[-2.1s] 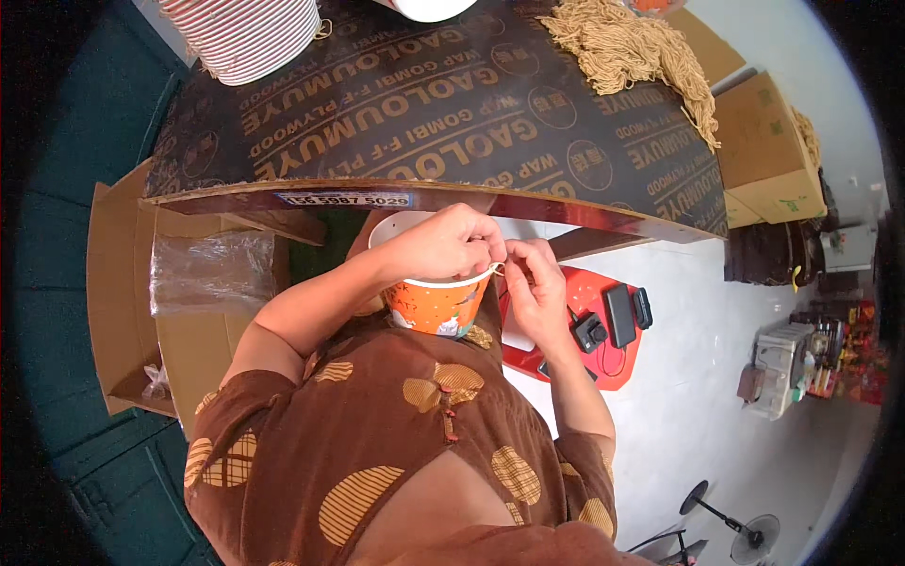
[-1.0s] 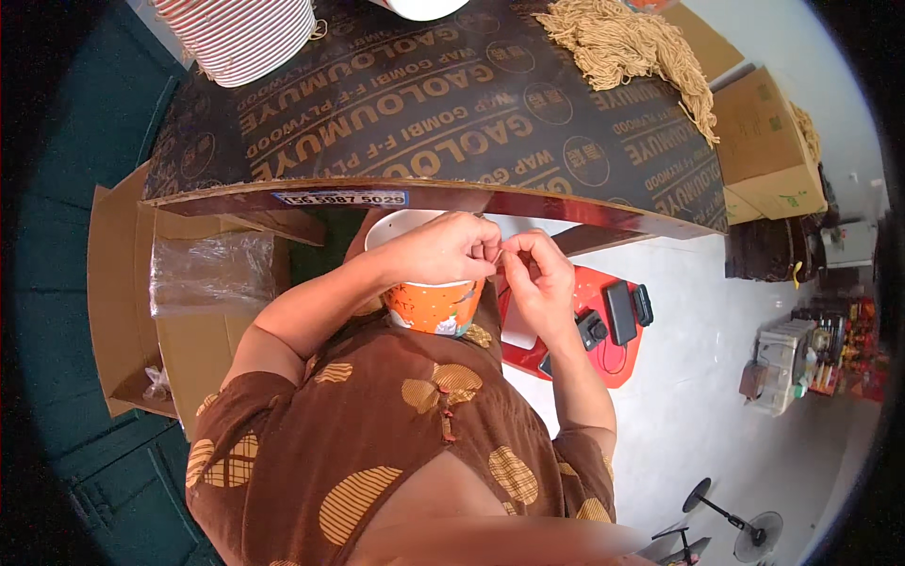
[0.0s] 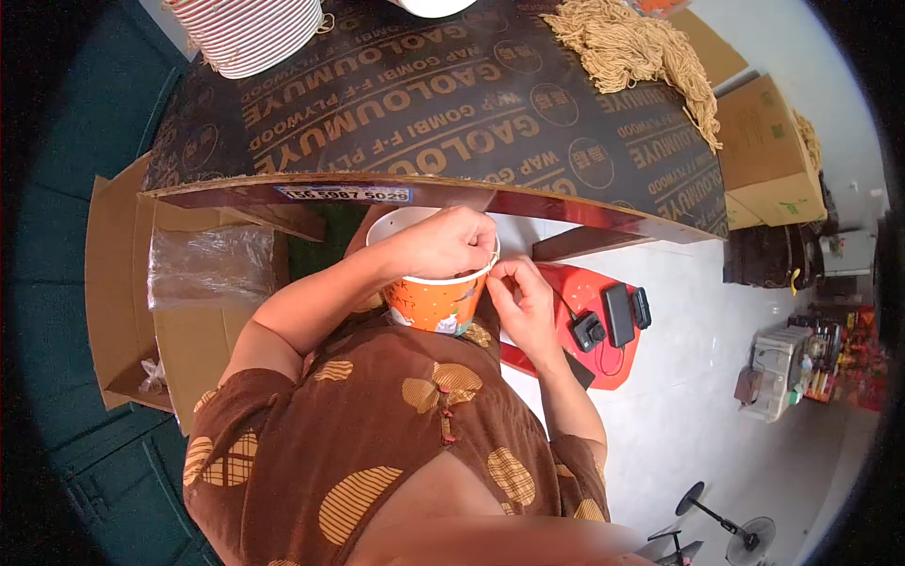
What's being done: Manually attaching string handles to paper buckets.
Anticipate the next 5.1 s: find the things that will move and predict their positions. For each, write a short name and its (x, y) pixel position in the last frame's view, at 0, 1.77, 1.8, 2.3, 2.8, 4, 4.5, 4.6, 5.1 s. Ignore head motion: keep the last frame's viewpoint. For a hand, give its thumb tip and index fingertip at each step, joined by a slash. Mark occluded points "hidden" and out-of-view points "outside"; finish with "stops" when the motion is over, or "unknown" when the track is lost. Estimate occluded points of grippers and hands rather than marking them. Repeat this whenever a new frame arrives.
right hand: (492, 282)/(496, 276) (519, 260)/(509, 266) (520, 259)/(508, 265) (511, 266)/(515, 265) (512, 268)/(514, 268) (501, 269)/(494, 263) (510, 259)/(499, 267) stops

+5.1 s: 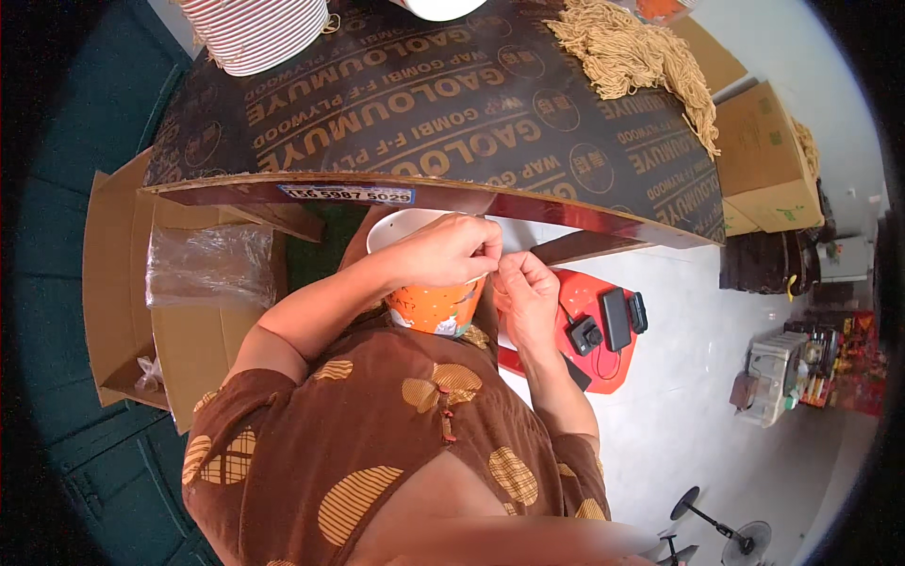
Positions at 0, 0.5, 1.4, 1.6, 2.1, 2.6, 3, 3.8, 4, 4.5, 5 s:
orange paper bucket: (431, 283) (435, 284) (434, 283) (433, 283) (432, 283) (439, 289) (451, 315) (412, 291) (421, 288) (422, 294) (425, 294)
tan string handle: (495, 272) (503, 268) (505, 277) (502, 275) (503, 273) (522, 277) (539, 282) (571, 301) (557, 272) (543, 270) (489, 273)
left hand: (489, 266)/(484, 259) (484, 261)/(484, 266) (493, 269)/(480, 272) (486, 265)/(481, 268) (490, 258)/(482, 264) (487, 213)/(481, 242) (405, 227)/(432, 240) (469, 222)/(425, 233) (469, 222)/(429, 235) (447, 232)/(418, 246) (417, 235)/(405, 243)
right hand: (507, 260)/(499, 270) (513, 273)/(513, 271) (517, 279)/(517, 282) (515, 279)/(516, 282) (513, 278)/(513, 280) (479, 303)/(493, 291) (538, 330)/(537, 319) (602, 299)/(576, 275) (597, 305)/(583, 273) (566, 273)/(564, 266) (498, 280)/(500, 282)

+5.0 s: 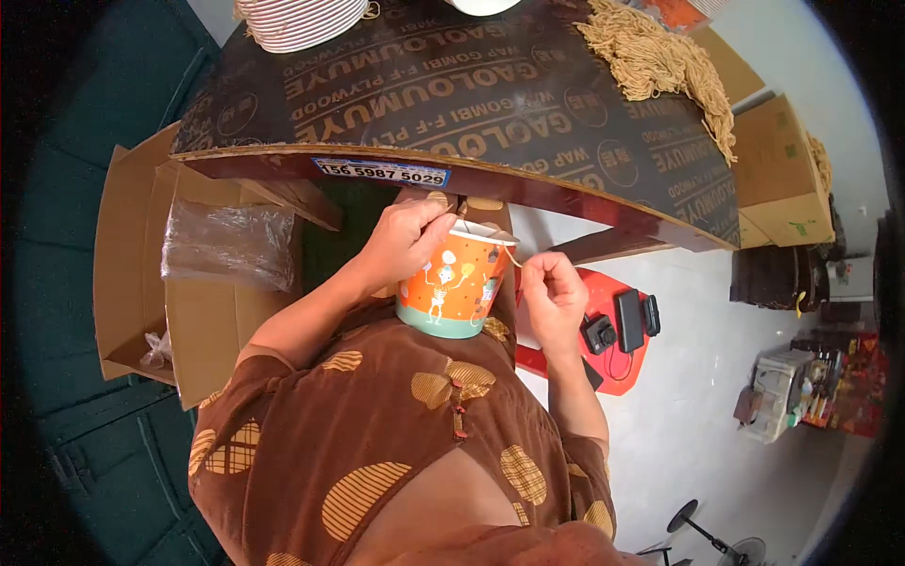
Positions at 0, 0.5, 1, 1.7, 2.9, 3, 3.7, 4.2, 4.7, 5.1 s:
orange paper bucket: (451, 277) (450, 264) (445, 268) (445, 268) (449, 261) (448, 260) (444, 252) (445, 247) (452, 250) (459, 254)
tan string handle: (515, 260) (497, 268) (492, 270) (491, 268) hidden hidden hidden hidden hidden hidden
left hand: (447, 219)/(434, 226) (448, 243)/(446, 238) (450, 250)/(445, 246) (454, 254)/(446, 250) (473, 269)/(493, 266) (473, 277)/(478, 282) (470, 271)/(462, 277) (476, 262)/(462, 266) (476, 273)/(466, 278) (484, 273)/(472, 268)
right hand: (524, 268)/(525, 269) (503, 283)/(506, 279) (499, 278)/(504, 278) (495, 270)/(499, 274) (491, 278)/(495, 268) (489, 280)/(493, 267) (484, 271)/(489, 258) (486, 270)/(490, 257) (487, 278)/(492, 267) (496, 284)/(500, 274)

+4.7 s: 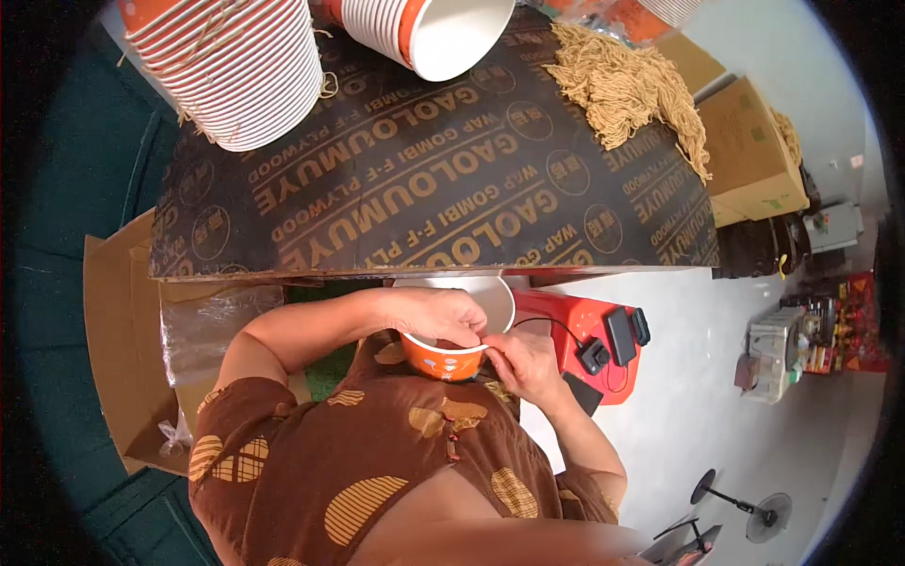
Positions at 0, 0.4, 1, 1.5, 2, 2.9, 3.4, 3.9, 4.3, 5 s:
orange paper bucket: (450, 328) (457, 330) (467, 329) (474, 340) (476, 345) (479, 345) (478, 326) (484, 317) (494, 310) (475, 342)
tan string handle: hidden hidden (526, 335) (541, 341) (550, 333) (533, 326) hidden hidden hidden (467, 293)
left hand: (477, 348)/(467, 351) (483, 344)/(471, 340) (493, 336)/(485, 334) (505, 361)/(497, 363) (517, 352)/(504, 354) (534, 352)/(529, 355) (533, 352)/(537, 358) (522, 354)/(516, 353) (525, 352)/(519, 353) (528, 354)/(513, 358)
right hand: (487, 348)/(491, 341) (495, 352)/(498, 344) (542, 326)/(539, 311) (544, 324)/(540, 320) (567, 315)/(552, 313) (545, 328)/(539, 312) (589, 508)/(569, 486) (538, 486)/(524, 462) (546, 498)/(535, 478) (723, 540)/(764, 476)

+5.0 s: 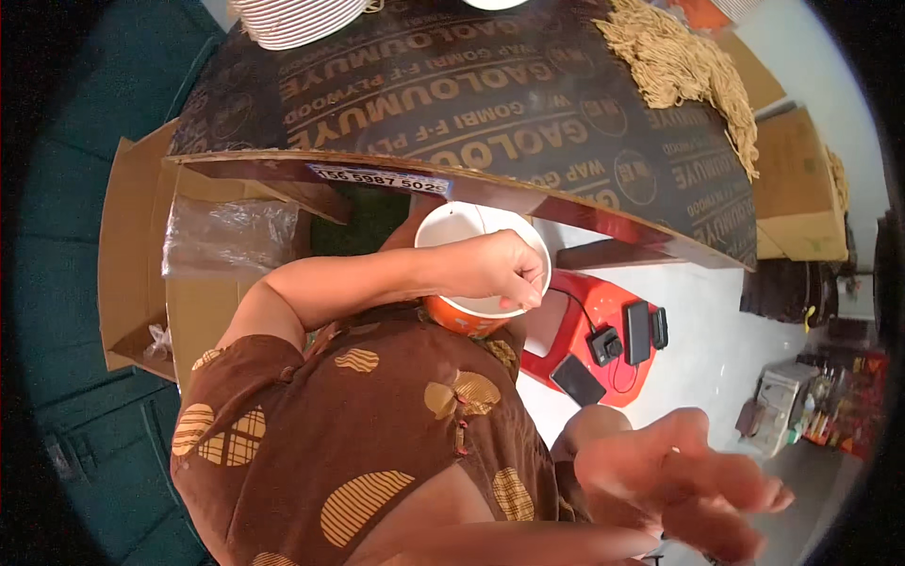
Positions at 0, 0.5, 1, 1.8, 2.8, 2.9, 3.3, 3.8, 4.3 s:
tan string handle: (481, 219) (485, 219) (498, 221) (494, 216) (488, 217) (487, 217) (485, 217) (488, 217) (506, 238)
left hand: (534, 303)/(517, 304) (525, 300)/(513, 300) (539, 307)/(529, 304) (539, 290)/(535, 290) (540, 292)/(536, 293) (541, 294)/(537, 295) (542, 291)/(535, 292) (546, 294)/(540, 293) (545, 278)/(541, 280)
right hand: outside/(809, 490) (563, 527)/(617, 473) outside/(794, 536) (671, 290)/(688, 210) (679, 517)/(729, 513) (720, 549)/(722, 551) (686, 565)/outside outside (665, 352)/(679, 353)

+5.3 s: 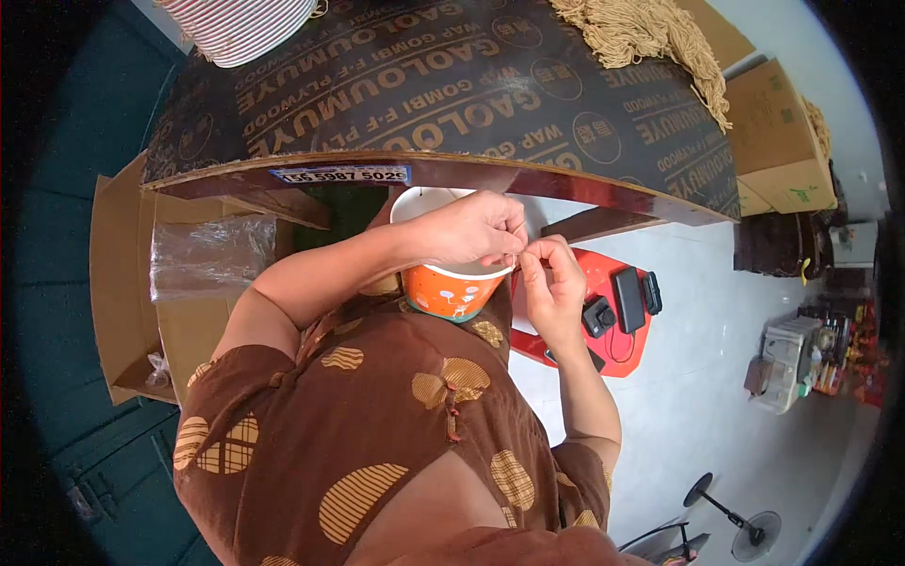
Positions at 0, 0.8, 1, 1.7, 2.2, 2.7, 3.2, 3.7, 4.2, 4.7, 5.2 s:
left hand: (519, 248)/(518, 248) (519, 249)/(517, 250) (516, 247)/(515, 249) (518, 244)/(515, 249) (517, 251)/(515, 252) (512, 264)/(517, 254) (505, 257)/(519, 243) (514, 244)/(515, 238) (512, 244)/(517, 237) (500, 260)/(516, 245) (500, 245)/(496, 241)
right hand: (522, 256)/(527, 259) (524, 258)/(528, 259) (524, 256)/(529, 257) (517, 265)/(527, 264) (517, 281)/(517, 269) (518, 280)/(518, 269) (515, 270)/(523, 264) (517, 265)/(525, 264) (515, 261)/(522, 264) (514, 258)/(519, 262) (521, 249)/(522, 247)

